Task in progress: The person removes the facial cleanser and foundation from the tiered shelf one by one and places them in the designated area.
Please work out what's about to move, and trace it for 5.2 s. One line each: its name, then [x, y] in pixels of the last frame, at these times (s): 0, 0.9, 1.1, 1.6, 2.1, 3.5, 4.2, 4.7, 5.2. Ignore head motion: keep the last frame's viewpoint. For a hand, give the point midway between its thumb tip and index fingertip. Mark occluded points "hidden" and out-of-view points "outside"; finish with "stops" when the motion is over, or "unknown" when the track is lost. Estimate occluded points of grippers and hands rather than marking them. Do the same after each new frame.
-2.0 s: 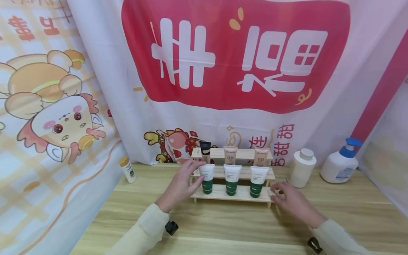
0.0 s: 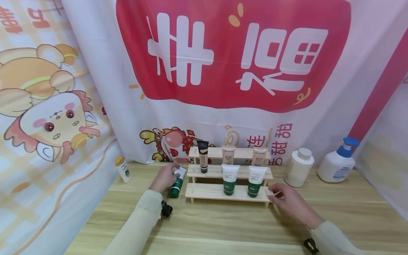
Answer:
white and green facial cleanser tube: [229, 179] [229, 179] [229, 179] [229, 179] [229, 179] [231, 181] [213, 176] [170, 168] [162, 179]
left hand: [177, 170] [172, 168] [172, 165] [197, 166] [217, 169] [226, 174] [209, 167] [169, 156] [160, 166]

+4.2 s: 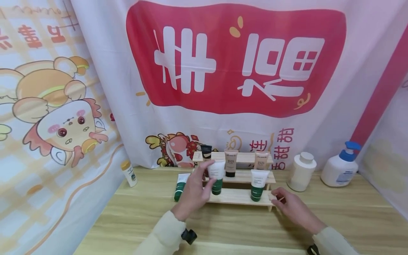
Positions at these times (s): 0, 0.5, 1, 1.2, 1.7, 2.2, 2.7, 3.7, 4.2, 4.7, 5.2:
white and green facial cleanser tube: [216, 178] [174, 170] [166, 181] [167, 183] [166, 185] stops
white and green facial cleanser tube: [258, 185] [258, 185] [258, 185] [258, 185] [258, 185] [258, 185] [258, 185] [258, 185] [258, 185] [259, 185] [238, 173]
left hand: [212, 170] [173, 160] [165, 170] [166, 171] [165, 177] [163, 175] [176, 157] [252, 176] [253, 180] [254, 180] [232, 167]

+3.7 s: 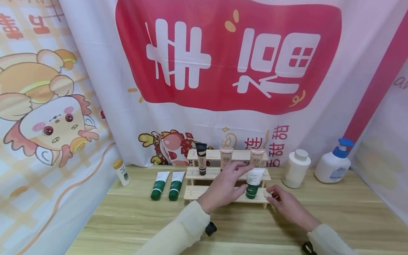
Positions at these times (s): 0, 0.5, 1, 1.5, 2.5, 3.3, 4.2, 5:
white and green facial cleanser tube: [254, 183] [253, 183] [254, 183] [233, 172] [156, 168] [142, 186] stops
left hand: [247, 175] [249, 178] [249, 178] [228, 166] [152, 160] [139, 177] [142, 181] [185, 151]

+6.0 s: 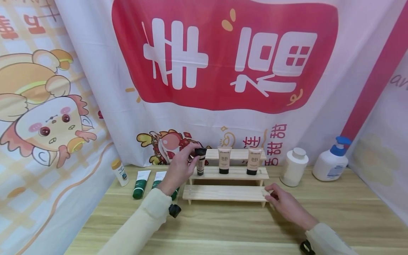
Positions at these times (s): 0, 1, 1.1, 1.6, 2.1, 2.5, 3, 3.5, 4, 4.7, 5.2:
slim black and beige foundation tube: [200, 161] [171, 200] [168, 209] [160, 230] stops
beige BB cream tube with black cap: [224, 160] [224, 160] [224, 160] [224, 160] [224, 160] [224, 160] [224, 160] [224, 160] [224, 160] [225, 161] [208, 159]
left hand: [197, 152] [174, 180] [174, 189] [168, 210] [166, 215] [166, 213] [166, 200] [194, 163] [222, 153] [222, 153] [204, 150]

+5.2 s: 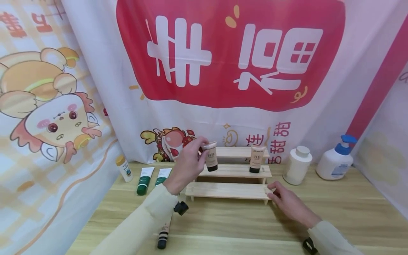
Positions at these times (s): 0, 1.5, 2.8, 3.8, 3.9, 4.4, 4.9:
beige BB cream tube with black cap: [211, 157] [144, 216] [148, 218] stops
beige BB cream tube with black cap: [256, 159] [256, 159] [256, 159] [256, 159] [256, 159] [257, 159] [249, 155]
left hand: [207, 148] [146, 199] [151, 201] [249, 148] [252, 149] [255, 152] [249, 146]

